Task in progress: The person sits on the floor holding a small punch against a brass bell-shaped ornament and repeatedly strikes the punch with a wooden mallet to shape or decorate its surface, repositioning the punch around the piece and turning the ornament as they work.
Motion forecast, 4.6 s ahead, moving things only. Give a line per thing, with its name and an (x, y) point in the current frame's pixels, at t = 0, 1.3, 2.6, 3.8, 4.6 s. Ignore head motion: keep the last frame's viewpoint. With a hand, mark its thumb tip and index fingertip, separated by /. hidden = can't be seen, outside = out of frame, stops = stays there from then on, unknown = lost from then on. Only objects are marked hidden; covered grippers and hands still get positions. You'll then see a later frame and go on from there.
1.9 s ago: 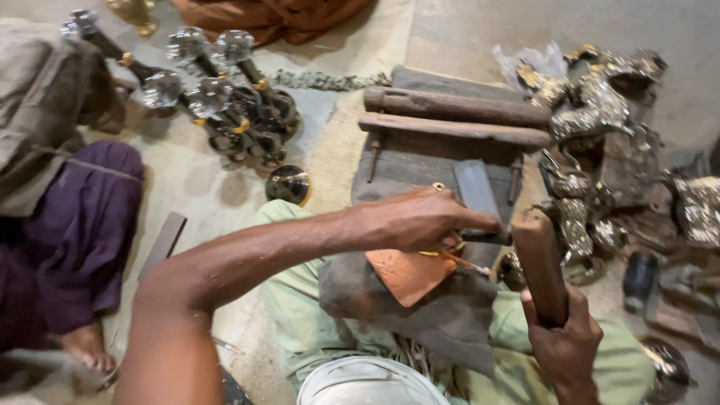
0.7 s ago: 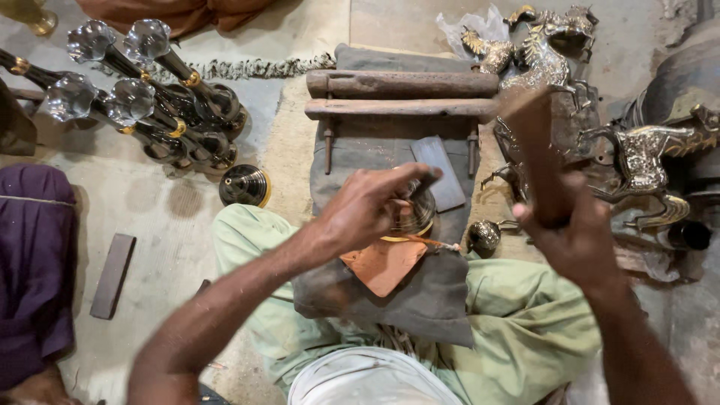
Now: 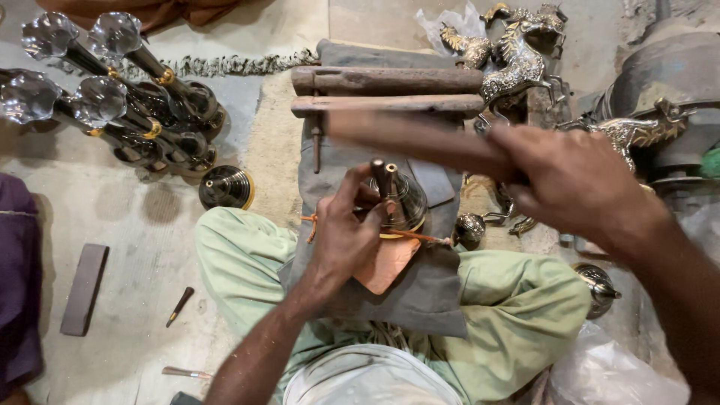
wooden mallet stick: (450, 146) (513, 261) (456, 146) (508, 160) (545, 288)
small dark metal punch: (381, 182) (438, 221) (386, 181) (403, 182) (424, 226)
left hand: (385, 204)/(376, 166) (412, 229)/(454, 214) (375, 201)/(381, 161) (376, 203)/(406, 166) (397, 232)/(430, 218)
right hand: (516, 178)/(496, 137) (498, 272)/(521, 262) (520, 167)/(515, 123) (528, 212)/(550, 170) (503, 288)/(533, 286)

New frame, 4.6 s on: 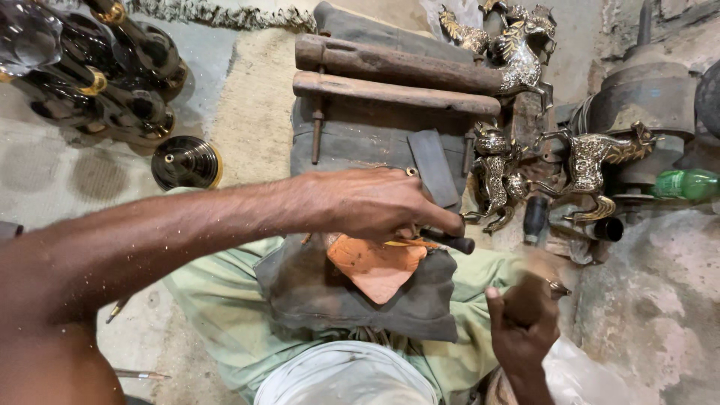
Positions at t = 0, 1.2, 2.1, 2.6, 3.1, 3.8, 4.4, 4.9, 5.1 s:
wooden mallet stick: (529, 295) (514, 187) (532, 162) (581, 236) (516, 284) (518, 274) (506, 157) (466, 116) (487, 141)
small dark metal punch: (444, 240) (412, 190) (416, 191) (429, 211) (426, 242) (423, 229) (394, 174) (363, 173) (375, 171)
left hand: (413, 243)/(451, 232) (389, 200)/(432, 167) (390, 205)/(425, 171) (401, 225)/(443, 200) (392, 240)/(433, 237) (389, 233)/(437, 225) (382, 197)/(398, 149) (373, 200)/(362, 155) (380, 199)/(380, 151)
right hand: (488, 293)/(517, 292) (556, 227)/(574, 183) (557, 216)/(583, 170) (542, 267)/(584, 238) (519, 283)/(539, 282) (538, 267)/(561, 258) (575, 192)/(568, 138) (551, 141)/(509, 79) (564, 170)/(542, 114)

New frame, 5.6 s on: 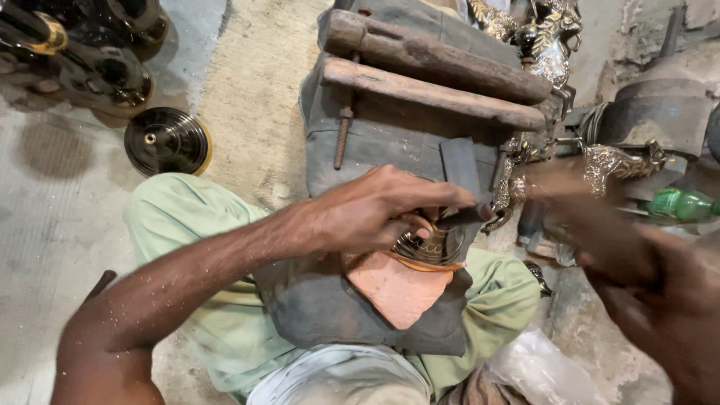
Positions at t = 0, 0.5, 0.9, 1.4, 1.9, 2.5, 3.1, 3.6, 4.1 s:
wooden mallet stick: (591, 219) (570, 290) (590, 293) (671, 340) (567, 184) (507, 124) (550, 173) (573, 165) (531, 194)
small dark metal punch: (459, 219) (467, 255) (469, 251) (464, 255) (437, 184) (388, 165) (441, 191) (455, 215) (444, 226)
bell-shaped brass ornament: (430, 237) (430, 237) (430, 237) (430, 237) (430, 237) (430, 237) (445, 236) stops
left hand: (425, 229)/(478, 202) (430, 251)/(497, 250) (433, 252)/(505, 256) (428, 240)/(493, 252) (420, 210)/(449, 159) (400, 203)/(390, 154) (443, 225)/(447, 179) (452, 230)/(462, 196) (443, 235)/(460, 195)
right hand: (583, 273)/(627, 237) (563, 301)/(603, 285) (575, 303)/(620, 297) (596, 288)/(621, 282) (618, 239)/(641, 197) (584, 153)/(578, 118) (557, 241)/(589, 190) (618, 220)/(644, 183) (579, 213)/(592, 171)

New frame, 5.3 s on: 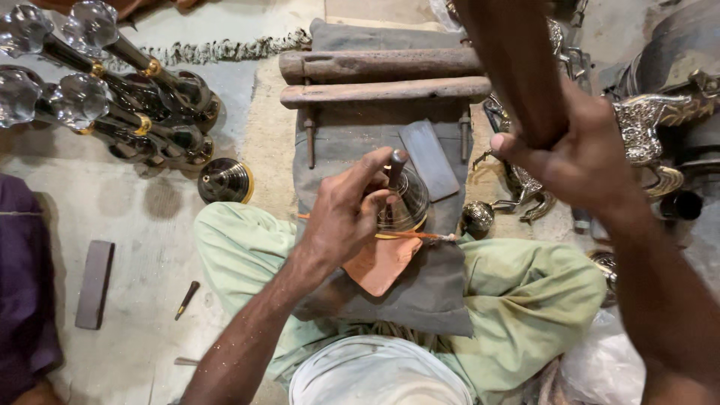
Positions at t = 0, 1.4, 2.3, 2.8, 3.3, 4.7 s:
wooden mallet stick: (515, 62) (404, 113) (498, 147) (478, 91) (424, 102) (626, 107)
small dark metal punch: (395, 171) (369, 181) (417, 183) (377, 171) (352, 180) (397, 183)
left hand: (378, 192)/(394, 150) (382, 198)/(366, 164) (389, 202)/(423, 165) (370, 194)/(375, 162) (371, 199)/(348, 168) (365, 198)/(411, 167)
right hand: (505, 149)/(516, 116) (508, 133)/(493, 99) (508, 170)/(529, 138) (513, 135)/(515, 94) (502, 124)/(470, 63) (544, 150)/(569, 121)

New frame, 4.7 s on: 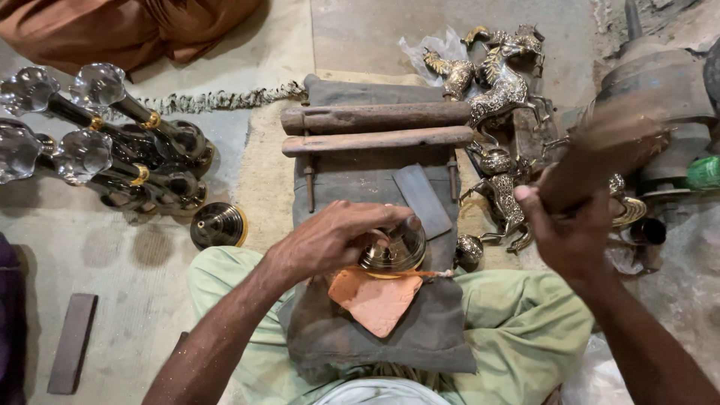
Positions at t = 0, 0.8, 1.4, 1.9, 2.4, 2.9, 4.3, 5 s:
wooden mallet stick: (594, 158) (436, 147) (434, 142) (423, 113) (497, 174) (473, 136) (474, 172) (480, 173)
small dark metal punch: (399, 228) (364, 210) (349, 211) (357, 209) (391, 225) (374, 213) (368, 210) (372, 216)
left hand: (369, 243)/(412, 214) (363, 233)/(363, 195) (366, 234)/(349, 199) (367, 231)/(356, 191) (367, 239)/(396, 211) (365, 233)/(375, 204) (365, 229)/(372, 194) (363, 225)/(376, 199)
right hand: (529, 194)/(548, 169) (499, 170)/(481, 124) (495, 156)/(461, 113) (503, 152)/(484, 118) (529, 186)/(542, 153) (517, 176)/(510, 136) (525, 184)/(510, 139) (528, 168)/(526, 131)

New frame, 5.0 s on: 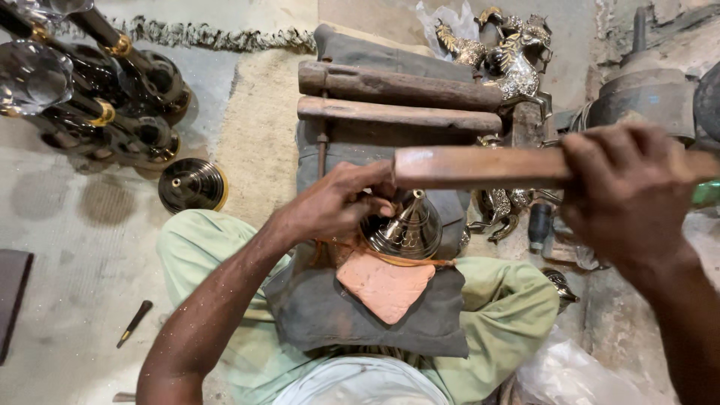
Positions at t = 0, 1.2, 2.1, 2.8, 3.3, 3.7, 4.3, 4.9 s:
wooden mallet stick: (518, 168) (493, 124) (521, 184) (548, 171) (522, 198) (522, 197) (518, 207) (558, 192)
small dark metal punch: (398, 198) (408, 184) (456, 199) (459, 202) (454, 203) (455, 207) stops
left hand: (386, 206)/(406, 180) (415, 215)/(407, 168) (428, 222)/(464, 181) (433, 221)/(468, 187) (412, 221)/(463, 186) (424, 228)/(467, 193) (417, 225)/(467, 192) (418, 224)/(469, 195)
right hand: (568, 169)/(581, 132) (526, 189)/(545, 144) (560, 235)/(565, 194) (551, 238)/(567, 198) (545, 237)/(562, 193) (546, 237)/(567, 198) (543, 243)/(561, 210) (550, 242)/(572, 207)

